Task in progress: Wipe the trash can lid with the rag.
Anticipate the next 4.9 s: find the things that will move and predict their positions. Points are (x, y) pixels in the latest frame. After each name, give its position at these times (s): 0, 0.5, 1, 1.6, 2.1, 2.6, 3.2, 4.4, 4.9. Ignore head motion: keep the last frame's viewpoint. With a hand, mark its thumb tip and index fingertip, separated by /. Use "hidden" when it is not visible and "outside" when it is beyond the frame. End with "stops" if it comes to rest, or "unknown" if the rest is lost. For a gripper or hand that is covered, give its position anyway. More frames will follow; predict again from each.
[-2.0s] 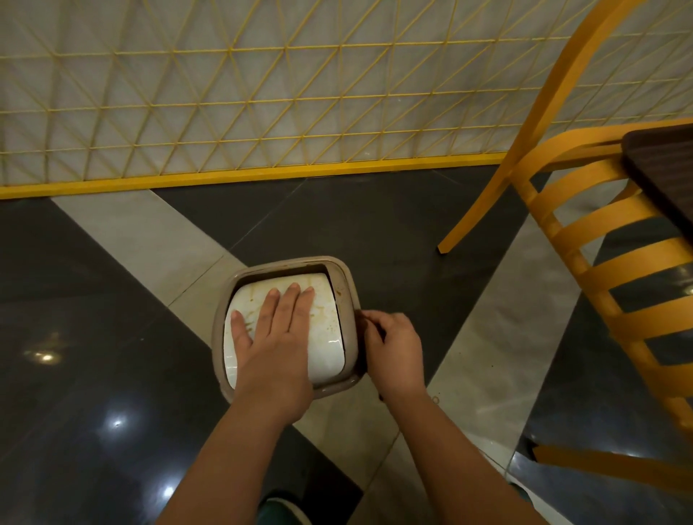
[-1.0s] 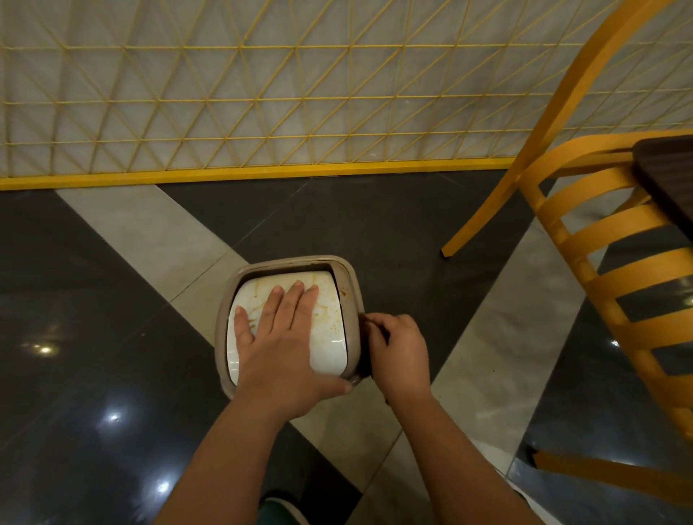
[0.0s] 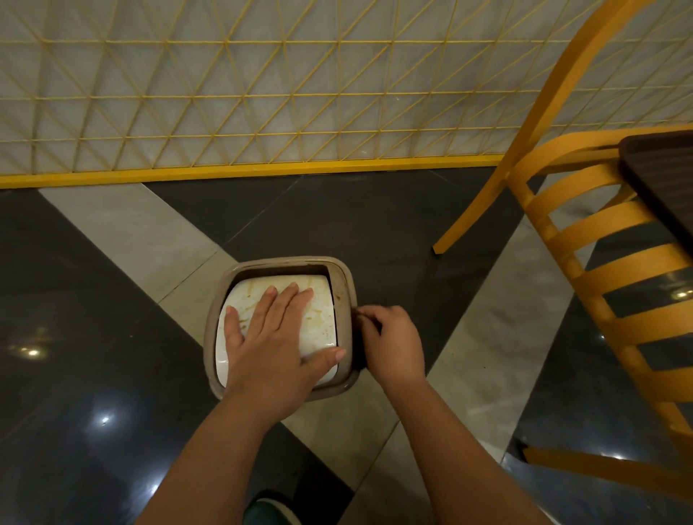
small brown trash can with white swing lid: (281, 329) (286, 329) (287, 330) (286, 329) (286, 328) (287, 328) (287, 327) (302, 329) (302, 330)
dark brown rag: (358, 340) (353, 388) (348, 344) (357, 332) (361, 355) (362, 371) (332, 420) (366, 341) (365, 324)
left hand: (339, 345)/(308, 279) (327, 338)/(319, 284) (326, 337)/(320, 284) (329, 336)/(323, 286) (333, 340)/(322, 282) (338, 332)/(324, 284) (337, 334)/(324, 284) (340, 340)/(289, 275) (343, 345)/(293, 277)
right hand: (363, 312)/(352, 305) (359, 366)/(351, 352) (351, 329)/(345, 315) (365, 316)/(358, 300) (367, 335)/(359, 323) (363, 349)/(354, 341) (338, 403)/(338, 394) (371, 335)/(367, 317) (374, 319)/(367, 301)

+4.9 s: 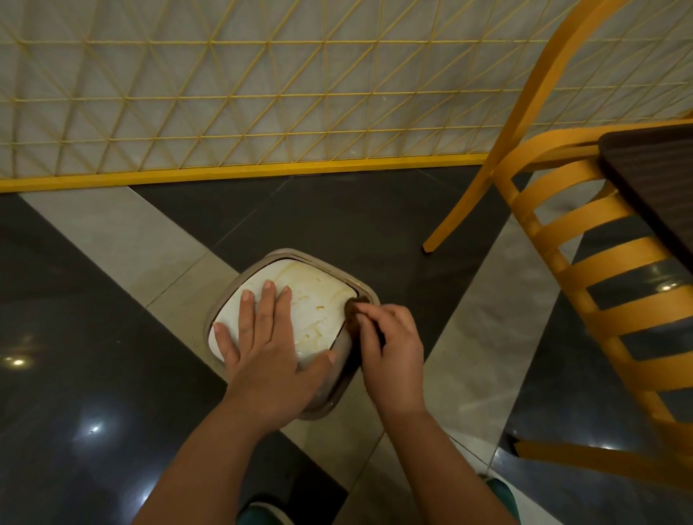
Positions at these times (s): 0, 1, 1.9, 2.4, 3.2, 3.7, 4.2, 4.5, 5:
dark brown rag: (354, 323) (370, 325) (383, 371) (342, 360) (380, 356) (379, 344) (316, 355) (363, 329) (369, 333)
left hand: (331, 344)/(280, 277) (330, 339)/(282, 275) (314, 373)/(279, 279) (333, 382)/(257, 285) (327, 385)/(257, 283) (327, 384)/(257, 282) (329, 384)/(260, 281) (326, 383)/(258, 281) (321, 382)/(264, 275)
right hand: (362, 317)/(355, 300) (385, 309)/(383, 299) (389, 337)/(388, 334) (348, 355)/(342, 336) (389, 308)/(377, 301) (392, 324)/(384, 311) (333, 375)/(320, 347) (373, 337)/(368, 315) (383, 338)/(372, 321)

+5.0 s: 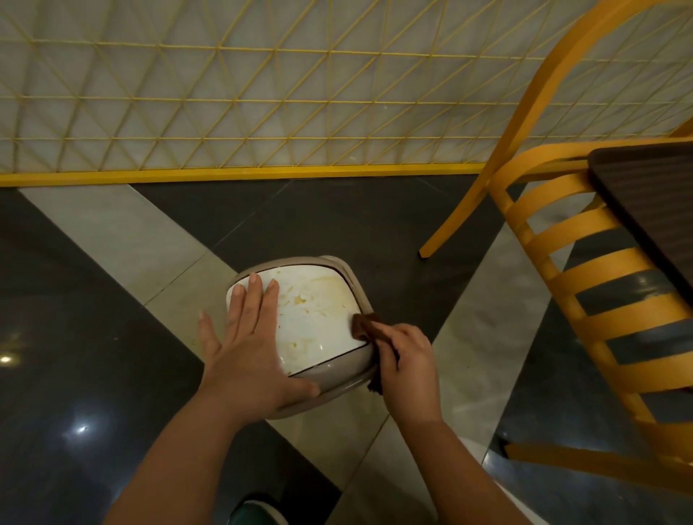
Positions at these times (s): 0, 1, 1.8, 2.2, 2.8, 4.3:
dark brown rag: (367, 333) (372, 359) (373, 299) (375, 326) (373, 336) (342, 331)
left hand: (321, 380)/(269, 275) (336, 364)/(280, 273) (338, 358)/(279, 271) (339, 356)/(280, 271) (339, 357)/(281, 270) (296, 317)/(282, 267)
right hand: (381, 339)/(371, 323) (378, 368)/(372, 349) (385, 304)/(385, 291) (384, 328)/(383, 319) (384, 339)/(379, 326) (346, 349)/(339, 328)

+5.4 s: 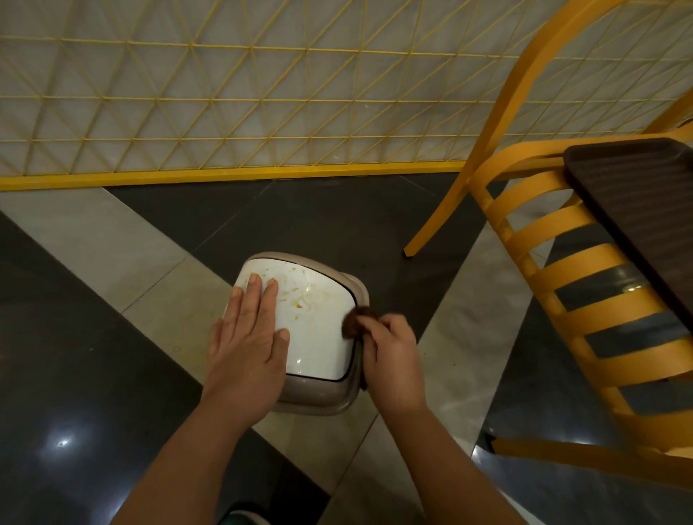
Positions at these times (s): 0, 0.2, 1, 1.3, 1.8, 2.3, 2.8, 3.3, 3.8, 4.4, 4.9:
small brown trash can with white swing lid: (297, 331) (296, 330) (300, 330) (299, 327) (299, 326) (300, 325) (301, 324) (299, 323) (298, 325) (312, 335) (312, 344)
dark brown rag: (356, 325) (355, 326) (364, 327) (315, 286) (352, 301) (362, 306) (323, 334) (308, 348) (316, 367) (347, 377) (342, 329)
left hand: (280, 321)/(268, 272) (280, 320)/(265, 270) (284, 320)/(272, 269) (284, 319)/(270, 268) (285, 316)/(269, 267) (287, 316)/(271, 267) (283, 316)/(271, 265) (278, 311)/(273, 265) (277, 312)/(269, 263) (289, 315)/(272, 256) (321, 366)/(274, 277)
right hand: (367, 334)/(359, 318) (351, 333)/(355, 340) (370, 343)/(356, 323) (327, 292)/(320, 274) (349, 298)/(346, 299) (363, 315)/(355, 303) (336, 342)/(328, 313) (325, 352)/(310, 331) (330, 375)/(314, 353) (359, 378)/(345, 360) (356, 340)/(348, 313)

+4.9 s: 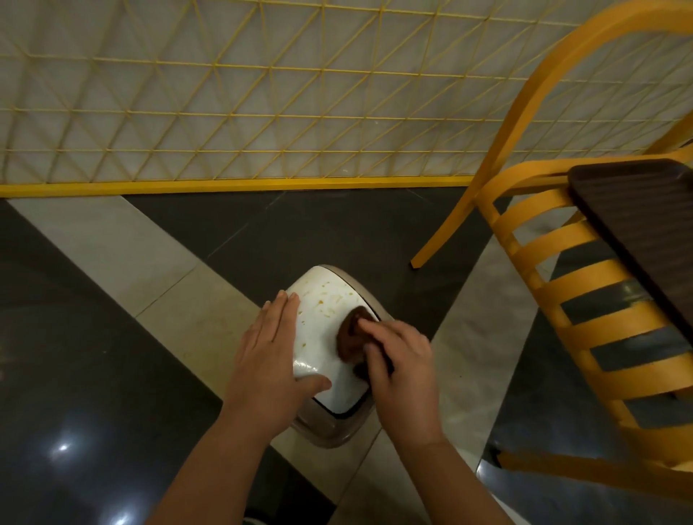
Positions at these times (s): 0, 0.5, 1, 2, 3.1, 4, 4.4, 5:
small brown trash can with white swing lid: (326, 351) (327, 345) (324, 357) (320, 360) (298, 362) (297, 364) (299, 363) (284, 367)
dark brown rag: (354, 337) (332, 340) (363, 298) (357, 303) (363, 406) (330, 308) (346, 327) (381, 380)
left hand: (334, 372)/(291, 285) (334, 365)/(293, 282) (319, 368)/(295, 278) (333, 375)/(302, 284) (331, 383)/(303, 285) (340, 376)/(301, 283) (340, 376)/(308, 282) (299, 366)/(258, 267)
right hand: (368, 347)/(360, 321) (350, 348)/(339, 328) (379, 290)/(364, 278) (374, 305)/(361, 289) (371, 378)/(366, 362) (347, 312)/(340, 294) (363, 335)/(354, 316) (382, 343)/(374, 330)

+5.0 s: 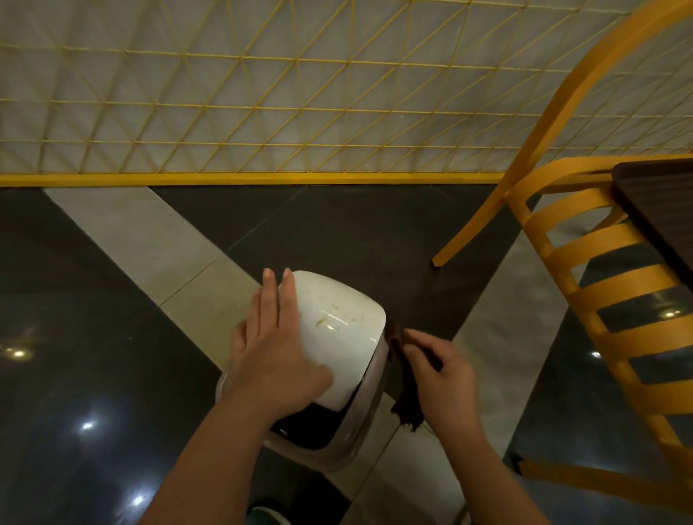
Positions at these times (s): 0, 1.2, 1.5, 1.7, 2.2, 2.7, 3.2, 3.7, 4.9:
small brown trash can with white swing lid: (307, 363) (308, 370) (304, 372) (295, 371) (298, 365) (296, 366) (292, 362) (288, 366) (296, 363)
dark brown rag: (405, 381) (398, 368) (397, 401) (373, 377) (365, 372) (360, 366) (351, 364) (336, 355) (370, 375)
left hand: (323, 362)/(285, 261) (362, 379)/(299, 272) (342, 396)/(288, 280) (375, 410)/(287, 288) (371, 408)/(289, 286) (370, 403)/(291, 284) (368, 392)/(296, 280) (368, 395)/(291, 282) (372, 405)/(295, 282)
right hand: (407, 343)/(399, 329) (388, 326)/(374, 322) (392, 358)/(378, 350) (381, 370)/(369, 355) (372, 372)/(363, 356) (368, 373)/(358, 356) (355, 374)/(351, 357) (343, 360)/(335, 347) (365, 335)/(356, 332)

